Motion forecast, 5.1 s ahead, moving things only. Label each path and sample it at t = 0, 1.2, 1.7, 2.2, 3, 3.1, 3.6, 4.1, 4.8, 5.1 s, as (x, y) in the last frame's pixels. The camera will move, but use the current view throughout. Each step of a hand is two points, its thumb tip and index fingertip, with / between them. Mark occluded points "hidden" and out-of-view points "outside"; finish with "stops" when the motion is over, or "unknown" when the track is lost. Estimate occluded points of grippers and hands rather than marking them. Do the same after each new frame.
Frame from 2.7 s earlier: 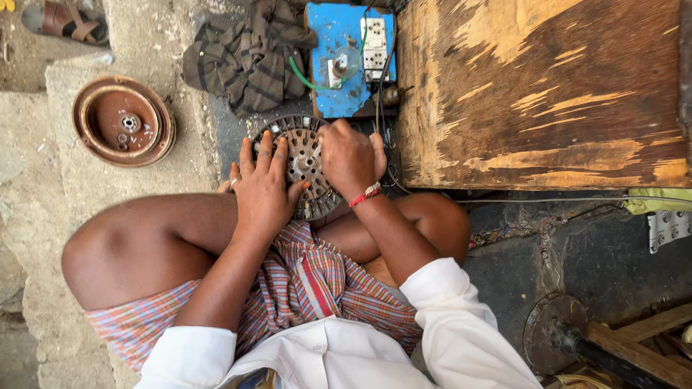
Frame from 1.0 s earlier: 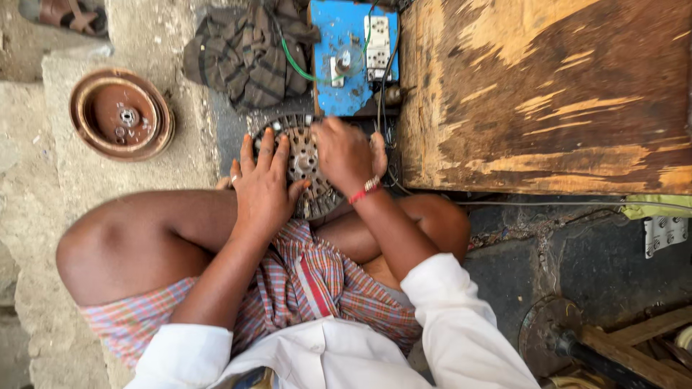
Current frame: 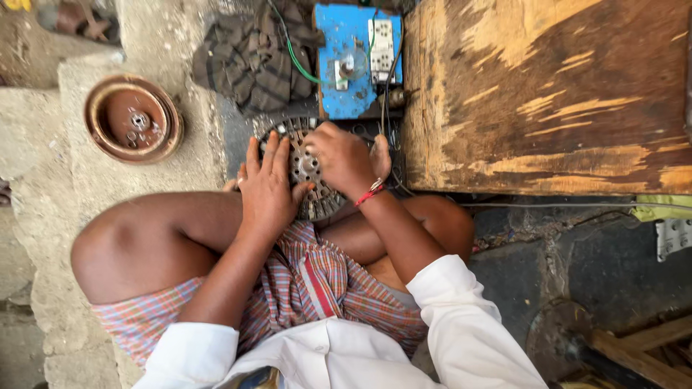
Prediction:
right hand: (314, 148)/(308, 144) (313, 137)/(307, 131) (321, 137)/(305, 129) (316, 138)/(307, 132) (313, 134)/(308, 129) (311, 138)/(308, 131) (315, 135)/(307, 129) (319, 144)/(306, 130) (319, 138)/(306, 131) (318, 137)/(311, 130)

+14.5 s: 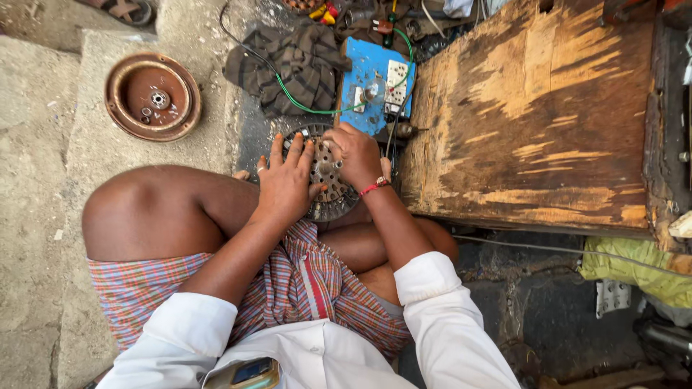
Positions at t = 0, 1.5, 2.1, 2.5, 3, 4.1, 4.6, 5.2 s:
right hand: (333, 147)/(326, 140) (338, 149)/(335, 142) (334, 148)/(334, 141) (333, 151)/(333, 142) (333, 148)/(334, 143) (340, 143)/(341, 138) (336, 162)/(331, 148) (336, 158)/(333, 147)

